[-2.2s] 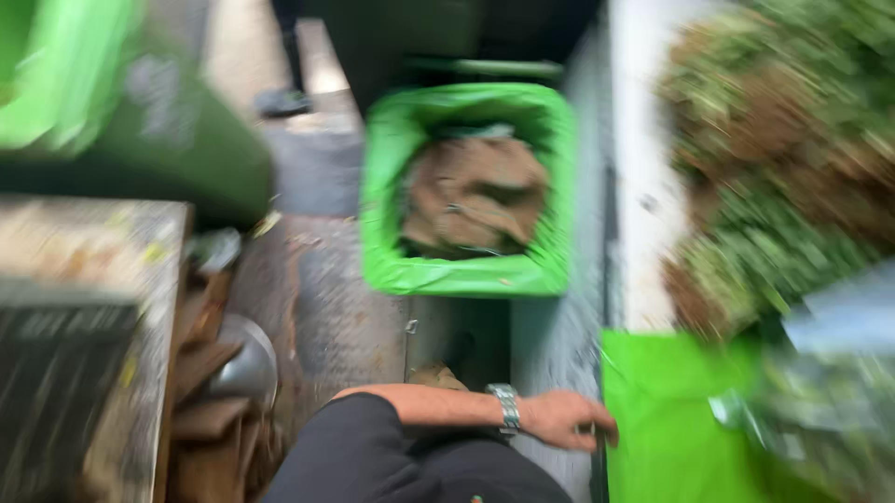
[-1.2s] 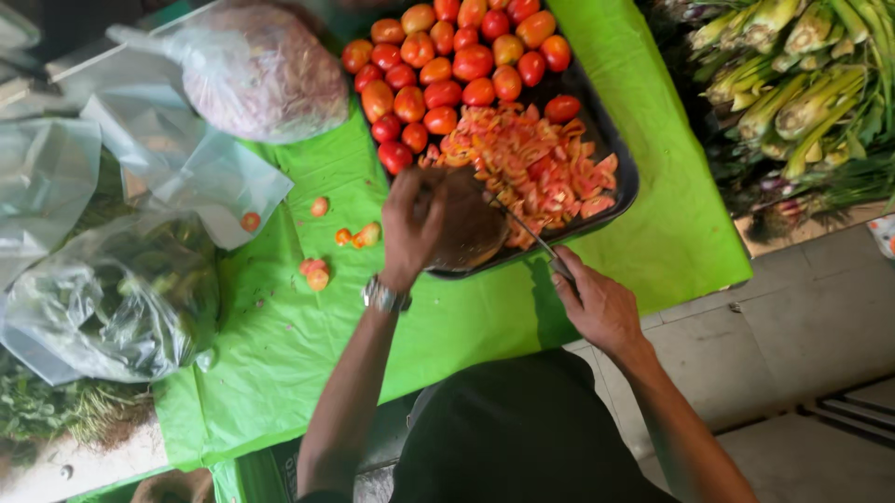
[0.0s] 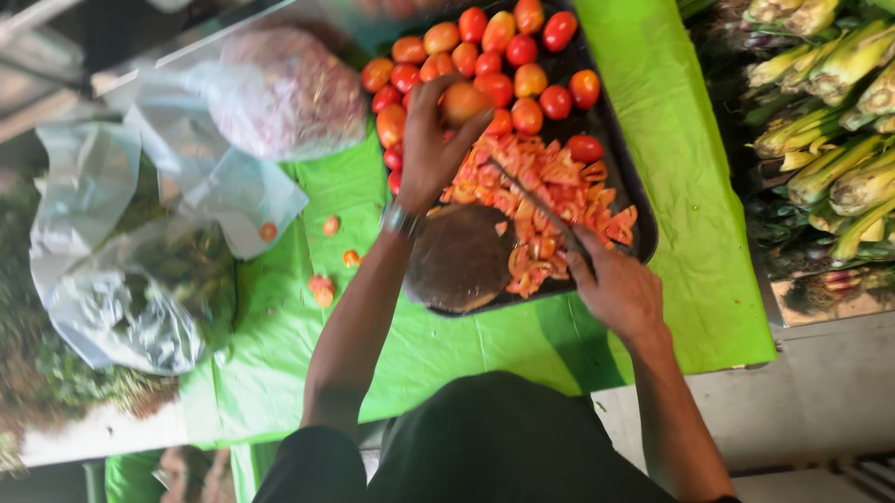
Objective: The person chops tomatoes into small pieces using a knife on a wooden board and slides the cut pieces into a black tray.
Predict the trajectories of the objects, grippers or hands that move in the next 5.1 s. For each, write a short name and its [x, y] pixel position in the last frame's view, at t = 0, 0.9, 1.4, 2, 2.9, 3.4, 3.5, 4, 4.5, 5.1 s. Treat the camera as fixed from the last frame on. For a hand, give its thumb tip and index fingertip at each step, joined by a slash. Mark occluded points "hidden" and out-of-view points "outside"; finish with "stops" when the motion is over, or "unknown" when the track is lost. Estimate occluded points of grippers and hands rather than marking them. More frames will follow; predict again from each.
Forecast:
kitchen knife: [541, 208] [478, 283] [447, 265] [432, 244] [485, 316] [455, 294] [466, 288] [480, 288] [464, 270] [460, 267]
orange-red tomato: [464, 103] [408, 289] [427, 265] [426, 265] [363, 290] [383, 302] [393, 288] [424, 267] stops
yellowish tomato end piece: hidden hidden hidden hidden [435, 272] [275, 294] stops
left hand: [487, 118]/[458, 79] [411, 306]/[404, 273] [444, 279]/[421, 255] [445, 278]/[423, 252] [371, 297]/[351, 279] [380, 313]/[361, 293] [400, 303]/[371, 279] [427, 299]/[422, 249] [414, 274]/[403, 242] [430, 285]/[413, 252]
right hand: [570, 258]/[576, 230] [498, 355]/[513, 321] [478, 327]/[484, 291] [461, 306]/[463, 273] [507, 380]/[512, 344] [477, 359]/[482, 325] [491, 358]/[497, 325] [499, 364]/[511, 327] [486, 343]/[497, 306] [480, 339]/[493, 301]

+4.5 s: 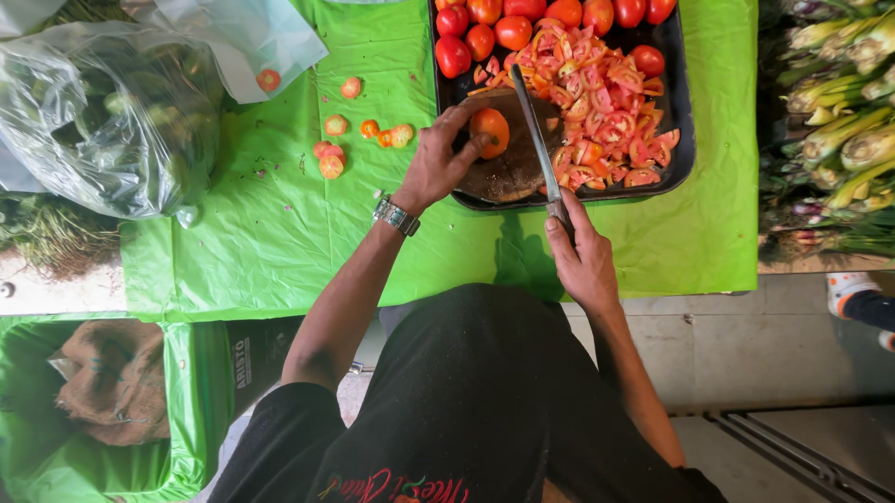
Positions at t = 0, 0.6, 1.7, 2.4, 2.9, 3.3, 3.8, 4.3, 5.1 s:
kitchen knife: [540, 144] [535, 142] [539, 139] [538, 144] [541, 145] [525, 153] [519, 154] [490, 120] [525, 226]
left hand: [487, 140]/[483, 101] [501, 154]/[497, 110] [367, 117]/[363, 100] [475, 143]/[477, 131] [327, 141]/[303, 106] [325, 190]/[311, 160] [472, 165]/[460, 128] [487, 157]/[484, 127] [500, 146]/[501, 109]
right hand: [550, 222]/[563, 190] [545, 217]/[558, 185] [549, 218]/[556, 185] [540, 220]/[559, 185] [544, 224]/[558, 188] [531, 234]/[545, 198] [531, 232]/[547, 197] [506, 198]/[521, 158] [542, 291]/[550, 255]

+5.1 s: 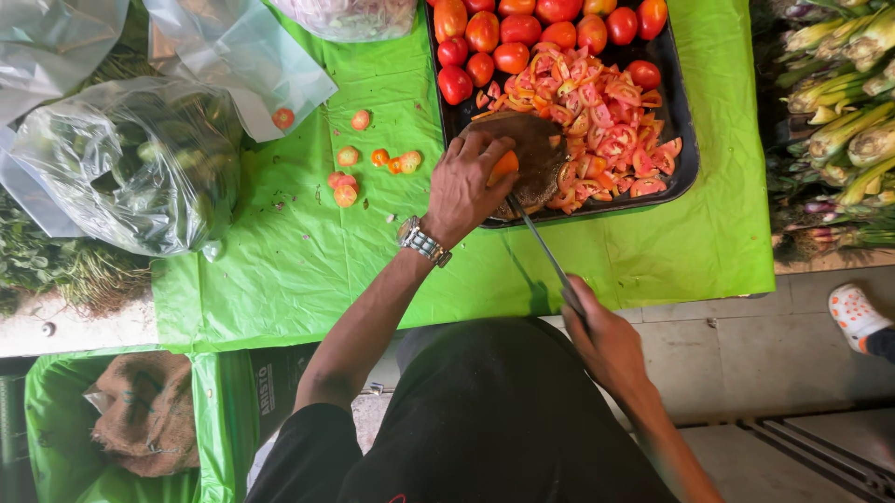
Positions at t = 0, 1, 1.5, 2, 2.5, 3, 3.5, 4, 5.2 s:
kitchen knife: [543, 249] [530, 175] [528, 160] [541, 214] [521, 157] [535, 217] [555, 172] [547, 168] [545, 214]
right hand: [563, 312]/[569, 276] [543, 244]/[554, 209] [540, 228]/[553, 190] [549, 265]/[557, 230] [535, 228]/[549, 190] [540, 269]/[549, 233] [565, 238]/[576, 207] [561, 239]/[571, 207] [554, 272]/[564, 237]

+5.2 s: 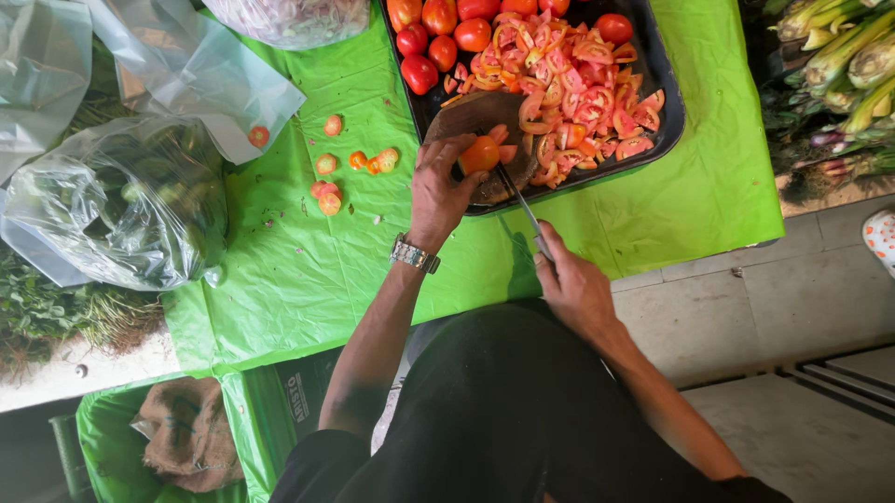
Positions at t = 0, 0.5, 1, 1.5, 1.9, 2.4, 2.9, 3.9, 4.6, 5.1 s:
kitchen knife: [520, 200] [520, 208] [515, 215] [522, 211] [500, 145] [504, 160] [507, 162] [500, 195] [536, 157] [591, 99]
left hand: [484, 178]/[471, 138] [484, 178]/[472, 139] [485, 176]/[470, 138] [489, 175]/[472, 137] [483, 170]/[470, 137] [485, 170]/[469, 139] [482, 169]/[469, 139] [477, 167]/[462, 139] [429, 155]/[416, 137] [523, 55]/[519, 27]
right hand: [536, 259]/[543, 221] [533, 265]/[541, 227] [526, 273]/[536, 235] [533, 267]/[543, 228] [522, 222]/[534, 182] [528, 237]/[537, 198] [531, 240]/[542, 203] [509, 247]/[520, 209] [563, 227]/[572, 194] [608, 182]/[623, 145]

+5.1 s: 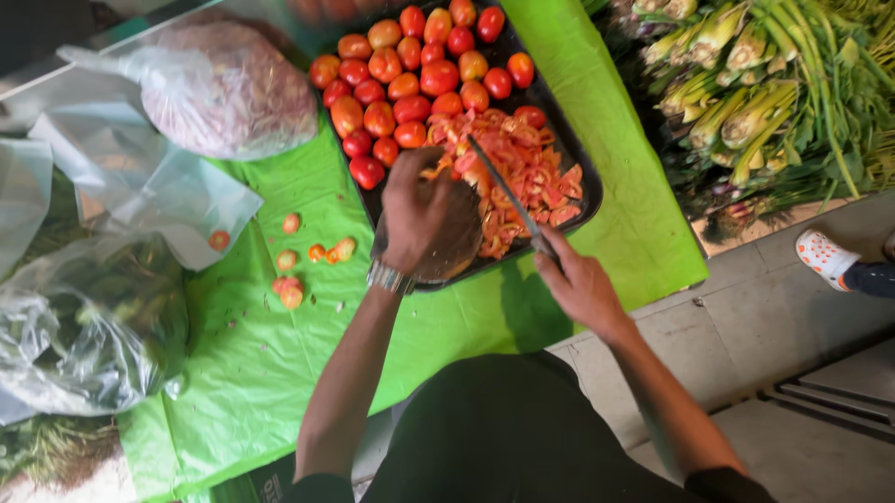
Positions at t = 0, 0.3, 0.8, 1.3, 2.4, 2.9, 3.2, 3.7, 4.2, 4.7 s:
kitchen knife: [509, 196] [515, 236] [501, 236] [511, 221] [455, 237] [429, 226] [428, 225] [442, 253] [444, 259] [403, 272]
small red tomato: [529, 117] [559, 109] [446, 139] [385, 259] [408, 234] [406, 225] [409, 229] [410, 229] [401, 231] [343, 271]
red tomato end piece: hidden hidden hidden hidden hidden hidden hidden hidden [424, 223] [359, 241]
left hand: [446, 173]/[439, 154] [571, 104]/[565, 80] [508, 136]/[495, 108] [406, 267]/[384, 248] [419, 246]/[406, 222] [415, 235]/[401, 213] [419, 239]/[406, 217] [416, 241]/[405, 220] [412, 239]/[398, 220] [348, 274]/[326, 261]
right hand: [537, 259]/[542, 227] [536, 278]/[534, 246] [537, 286]/[523, 255] [523, 251]/[524, 227] [470, 284]/[475, 255] [462, 283]/[464, 254] [460, 282]/[461, 251] [467, 303]/[468, 272] [467, 303]/[467, 273] [441, 319]/[440, 288]

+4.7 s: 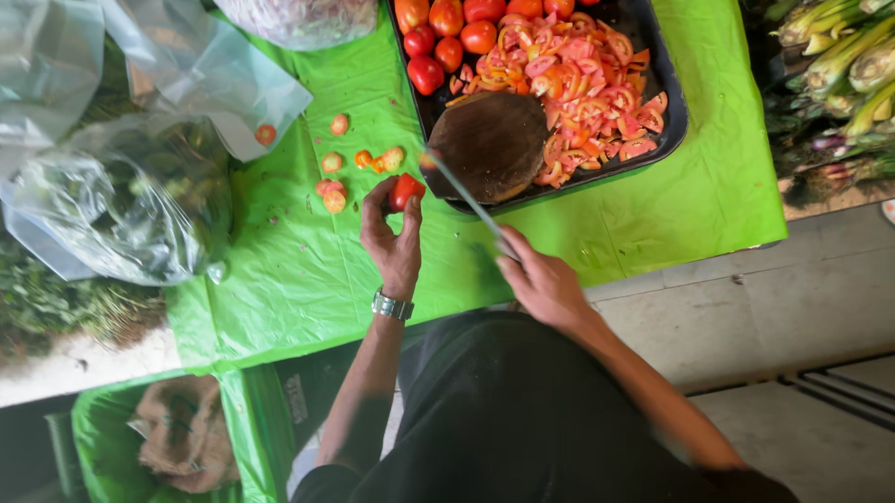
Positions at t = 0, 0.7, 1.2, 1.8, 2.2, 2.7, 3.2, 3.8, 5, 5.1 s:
kitchen knife: [471, 204] [505, 163] [473, 132] [502, 209] [526, 222] [514, 195] [492, 156] [510, 153] [485, 150] [489, 150]
small red tomato: [406, 191] [467, 151] [466, 152] [460, 149] [460, 150] [468, 154] [476, 154] [474, 151] [469, 157] [468, 155]
red tomato end piece: [428, 161] [356, 172] stops
left hand: [414, 197]/[392, 180] [473, 169]/[459, 141] [470, 163]/[461, 141] [473, 158]/[461, 139] [470, 155]/[464, 135] [470, 164]/[477, 132] [484, 168]/[472, 135] [478, 168]/[465, 138] [473, 174]/[459, 148] [472, 174]/[458, 149]
right hand: [505, 262]/[508, 228] [528, 239]/[539, 202] [500, 203]/[509, 166] [524, 261]/[531, 224] [558, 292]/[565, 256] [538, 259]/[547, 224] [515, 220]/[523, 183] [534, 224]/[543, 188] [514, 219]/[521, 183] [518, 228]/[525, 192]

